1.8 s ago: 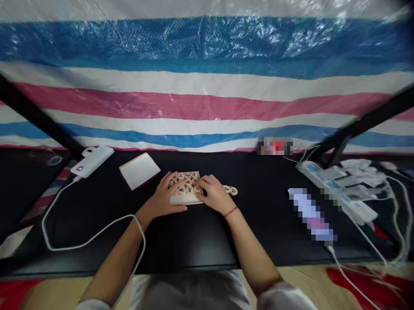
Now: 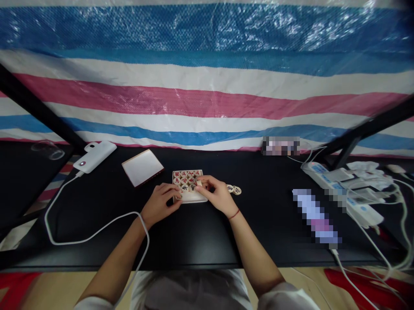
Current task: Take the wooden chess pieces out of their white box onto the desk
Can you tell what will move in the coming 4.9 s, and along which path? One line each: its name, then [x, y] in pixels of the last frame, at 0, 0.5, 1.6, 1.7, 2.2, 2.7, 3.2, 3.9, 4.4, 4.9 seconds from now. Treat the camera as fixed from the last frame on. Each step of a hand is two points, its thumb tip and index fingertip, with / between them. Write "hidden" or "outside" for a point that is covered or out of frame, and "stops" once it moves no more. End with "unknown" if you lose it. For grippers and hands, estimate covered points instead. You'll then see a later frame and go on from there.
round wooden chess piece: [199, 183] [182, 196] hidden hidden hidden hidden hidden [177, 198] hidden hidden
round wooden chess piece: [223, 187] [223, 187] [221, 187] [222, 188] [201, 188] [178, 198] [185, 198] hidden hidden hidden
round wooden chess piece: hidden [219, 188] [219, 190] [220, 190] [203, 189] [206, 182] [202, 188] [186, 197] stops
left hand: [180, 199]/[180, 199] [179, 203]/[179, 191] [179, 197]/[184, 195] [178, 197]/[183, 195] [195, 195]/[200, 183] [181, 196]/[182, 195] [186, 202]/[187, 199] [179, 202]/[180, 198] [183, 189]/[185, 185] [191, 185]/[193, 186]
right hand: [196, 188]/[197, 181] [179, 201]/[180, 194] [223, 193]/[216, 184] [223, 192]/[214, 185] [198, 193]/[198, 184] [204, 185]/[205, 179] [198, 192]/[199, 185] [187, 200]/[187, 199] [215, 185]/[212, 183] [224, 188]/[223, 182]

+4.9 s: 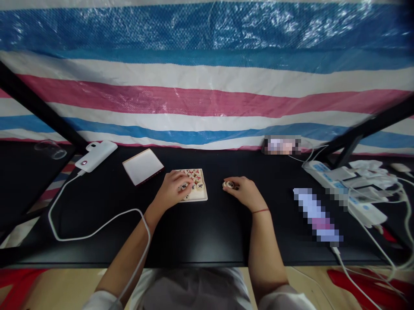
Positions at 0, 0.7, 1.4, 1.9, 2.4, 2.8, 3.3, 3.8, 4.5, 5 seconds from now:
round wooden chess piece: [229, 183] [189, 196] hidden hidden hidden hidden hidden hidden hidden hidden
round wooden chess piece: [226, 185] [210, 181] [198, 193] [194, 195] stops
round wooden chess piece: [237, 189] [237, 189] [237, 189] [237, 189] [237, 189] [237, 188] [211, 187] [199, 195] [201, 196] hidden
round wooden chess piece: hidden hidden [233, 189] [233, 189] [233, 189] [233, 189] [215, 188] [216, 182] stops
left hand: [191, 183]/[192, 185] [193, 196]/[194, 198] [192, 199]/[192, 187] [192, 202]/[194, 186] [201, 199]/[200, 191] [202, 201]/[199, 195] [205, 194]/[207, 185] [199, 196]/[200, 195] [200, 199]/[201, 200] [200, 199]/[203, 201]
right hand: [224, 187]/[223, 181] [206, 185]/[207, 179] [197, 198]/[194, 191] [195, 197]/[191, 196] [227, 187]/[230, 179] [232, 191]/[231, 187] [205, 192]/[204, 186] [211, 184]/[210, 179] stops

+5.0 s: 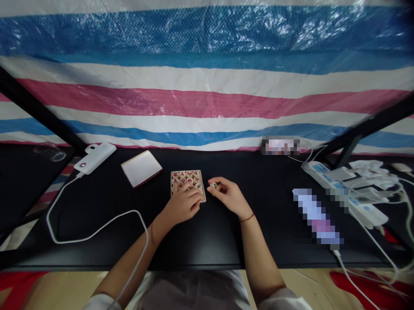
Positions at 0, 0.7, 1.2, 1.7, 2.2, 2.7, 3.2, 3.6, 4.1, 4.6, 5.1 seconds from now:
yellow printed box lid with white inside: [142, 169] [142, 169] [142, 169] [142, 169] [141, 168] [169, 169] [188, 175] [185, 172] [187, 175] [187, 182] [188, 179]
round wooden chess piece: [214, 185] [214, 186] [206, 195] [201, 193] [200, 191] [200, 191] [200, 191] [200, 191] hidden hidden hidden
left hand: [198, 200]/[202, 202] [198, 199]/[200, 202] [195, 200]/[197, 193] [186, 200]/[190, 185] [155, 177]/[154, 171] [148, 173]/[155, 168] [171, 172]/[171, 163] [170, 171]/[170, 167] [171, 174]/[172, 174] [172, 182]/[171, 184] [173, 179]/[172, 178]
right hand: [208, 188]/[208, 183] [208, 188]/[208, 184] [203, 201]/[200, 191] [201, 198]/[202, 198] [207, 185]/[206, 181] [205, 183]/[205, 171] [206, 162]/[206, 155] [197, 163]/[195, 161] [197, 167]/[194, 166] [199, 179]/[199, 175] [199, 177]/[202, 172]

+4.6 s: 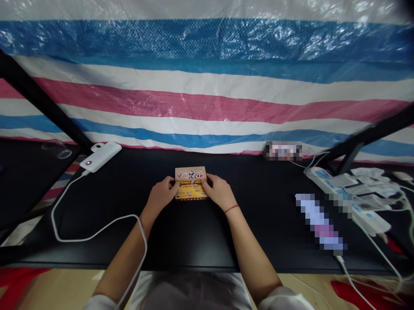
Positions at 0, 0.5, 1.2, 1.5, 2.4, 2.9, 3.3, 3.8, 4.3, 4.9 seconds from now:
left hand: [177, 183]/[175, 184] [177, 180]/[176, 179] [171, 172]/[171, 176] [173, 173]/[172, 177] [171, 172]/[168, 179] stops
right hand: [203, 180]/[203, 176] [203, 179]/[206, 173] [213, 172]/[214, 178] stops

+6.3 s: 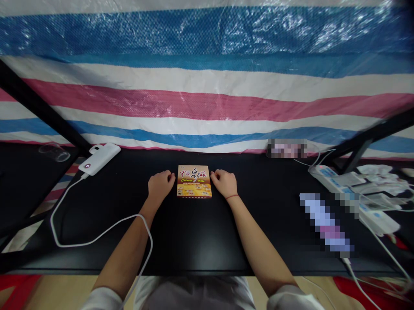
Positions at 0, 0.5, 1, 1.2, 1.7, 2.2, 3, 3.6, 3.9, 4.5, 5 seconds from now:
yellow printed box lid with white inside: [194, 182] [194, 182] [194, 182] [194, 181] [180, 185] [177, 186] [187, 170] [156, 181] [155, 182] stops
left hand: [172, 175]/[169, 180] [172, 175]/[169, 181] [174, 172]/[174, 174] [187, 180]/[187, 176] [197, 189]/[202, 178] [191, 196]/[185, 168] [168, 167]/[167, 158] [158, 172]/[155, 167] [164, 172]/[161, 171] [171, 169]/[171, 166] [178, 171]/[176, 172]
right hand: [213, 173]/[216, 181] [213, 173]/[216, 181] [212, 171]/[214, 180] [210, 170]/[210, 180] [201, 178]/[195, 176] [210, 172]/[206, 173] [202, 179]/[202, 168] [210, 176]/[207, 174] [208, 178]/[203, 175] [204, 180]/[199, 177] [204, 179]/[199, 177]

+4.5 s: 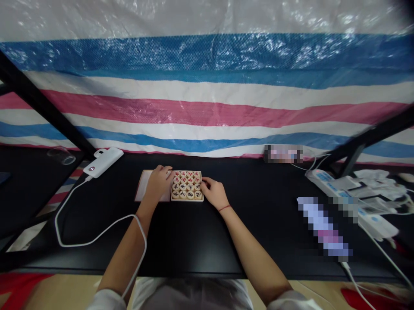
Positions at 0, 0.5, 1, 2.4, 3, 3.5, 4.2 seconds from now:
round wooden chess piece: hidden hidden [197, 176] [215, 173] stops
left hand: [172, 172]/[172, 169] [178, 174]/[176, 175] [194, 175]/[193, 174] [184, 173]/[184, 173] [183, 172]/[183, 172] [180, 173]/[181, 173] [173, 171]/[175, 167]
right hand: [203, 183]/[199, 180] [203, 182]/[198, 180] [199, 181]/[196, 174] [196, 183]/[198, 173] [215, 172]/[212, 171] stops

